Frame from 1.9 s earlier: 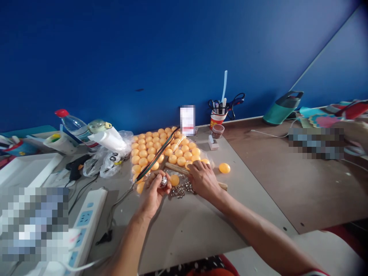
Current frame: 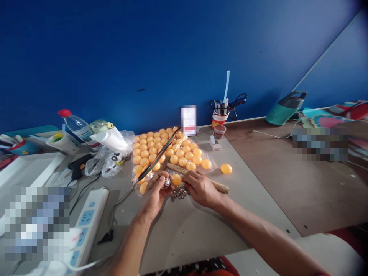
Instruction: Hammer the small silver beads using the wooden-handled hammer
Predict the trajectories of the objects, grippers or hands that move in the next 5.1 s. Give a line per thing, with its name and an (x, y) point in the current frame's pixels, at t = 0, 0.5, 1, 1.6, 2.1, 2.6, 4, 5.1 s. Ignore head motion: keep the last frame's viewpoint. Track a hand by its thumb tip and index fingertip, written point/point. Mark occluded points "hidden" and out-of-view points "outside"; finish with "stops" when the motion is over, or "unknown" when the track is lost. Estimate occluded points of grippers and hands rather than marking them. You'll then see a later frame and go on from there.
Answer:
left hand: (165, 176)/(167, 176) (166, 177)/(168, 177) (164, 176)/(168, 175) (164, 181)/(169, 175) (163, 177)/(166, 165) (169, 180)/(167, 169) (174, 182)/(170, 172) (175, 182)/(171, 172)
right hand: (186, 183)/(183, 184) (186, 182)/(184, 186) (190, 177)/(184, 180) (186, 182)/(184, 183) (173, 186)/(173, 183) (177, 182)/(177, 183) (176, 180)/(179, 184) (176, 182)/(179, 186)

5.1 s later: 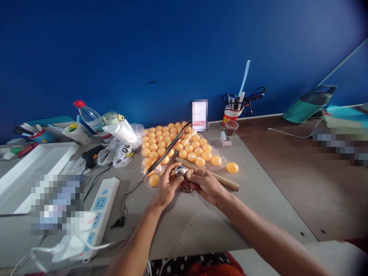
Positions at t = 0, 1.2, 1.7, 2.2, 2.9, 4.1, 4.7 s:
wooden-handled hammer: (194, 167) (194, 167) (194, 167) (194, 167) (193, 167) (194, 151) (191, 160)
orange ball studded with silver beads: (181, 172) (181, 173) (181, 173) (173, 167) (168, 164) (162, 163) (160, 161)
left hand: (184, 176)/(181, 166) (186, 176)/(182, 167) (186, 177)/(182, 167) (173, 169)/(172, 157) (170, 168)/(167, 157) (167, 165)/(160, 158) (162, 163)/(161, 156)
right hand: (186, 175)/(188, 180) (185, 174)/(189, 178) (185, 174)/(190, 178) (203, 159)/(203, 160) (202, 171)/(202, 170) (202, 163)/(201, 160) (198, 175)/(204, 182)

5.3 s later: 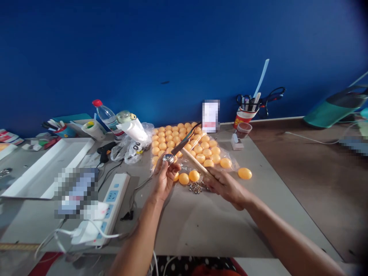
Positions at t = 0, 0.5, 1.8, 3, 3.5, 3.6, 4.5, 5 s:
wooden-handled hammer: (196, 163) (193, 168) (195, 164) (194, 166) (197, 161) (198, 160) (191, 169) (194, 166)

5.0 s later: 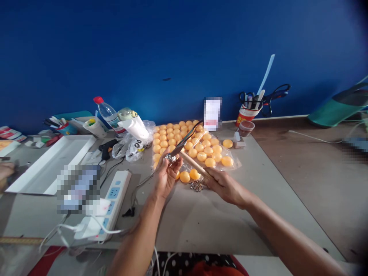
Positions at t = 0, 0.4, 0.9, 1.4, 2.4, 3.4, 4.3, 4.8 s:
left hand: (169, 158)/(169, 150) (167, 156)/(168, 149) (166, 157)/(170, 152) (165, 156)/(169, 151) (169, 158)/(167, 148) (167, 158)/(167, 150) (160, 156)/(171, 160) (170, 161)/(169, 151)

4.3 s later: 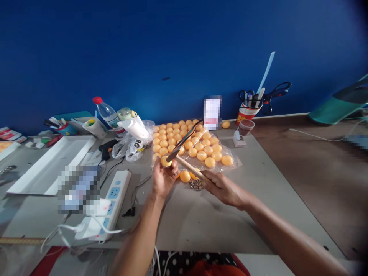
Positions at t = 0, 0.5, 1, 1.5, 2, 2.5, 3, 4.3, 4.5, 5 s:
wooden-handled hammer: (191, 169) (198, 161) (194, 164) (196, 163) (196, 164) (193, 168) (195, 168) (202, 156) (205, 153) (201, 156)
orange ball studded with silver beads: (166, 161) (171, 160) (170, 159) (170, 164) (169, 164) (170, 168) (171, 167) (173, 167) (179, 171) (178, 168)
left hand: (160, 155)/(171, 159) (171, 161)/(169, 150) (167, 158)/(171, 155) (161, 154)/(173, 156) (162, 154)/(172, 160) (163, 155)/(174, 157) (161, 155)/(173, 158) (171, 159)/(175, 160) (184, 169)/(185, 164) (180, 173)/(187, 168)
right hand: (201, 183)/(206, 186) (204, 176)/(209, 182) (201, 180)/(209, 184) (204, 177)/(212, 184) (205, 179)/(213, 186) (204, 183)/(213, 188) (206, 182)/(214, 187) (211, 171)/(215, 180) (212, 167)/(215, 174) (208, 172)/(216, 179)

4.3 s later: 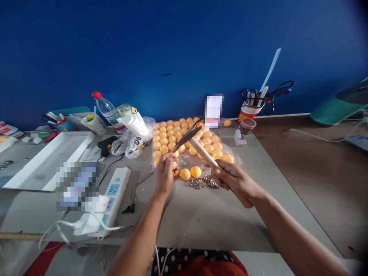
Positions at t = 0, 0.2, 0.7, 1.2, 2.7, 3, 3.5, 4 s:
wooden-handled hammer: (204, 153) (206, 150) (203, 154) (201, 157) (196, 161) (197, 160) (195, 162) (195, 163)
orange ball studded with silver beads: (173, 165) (180, 169) (178, 166) (169, 160) (168, 158) stops
left hand: (171, 157)/(175, 158) (184, 167)/(186, 162) (181, 170)/(188, 166) (161, 153)/(171, 154) (158, 154)/(170, 152) (166, 155)/(167, 148) (164, 153)/(172, 154) (163, 151)/(171, 156)
right hand: (212, 169)/(216, 178) (213, 165)/(215, 172) (209, 170)/(217, 177) (209, 171)/(216, 179) (205, 176)/(213, 182) stops

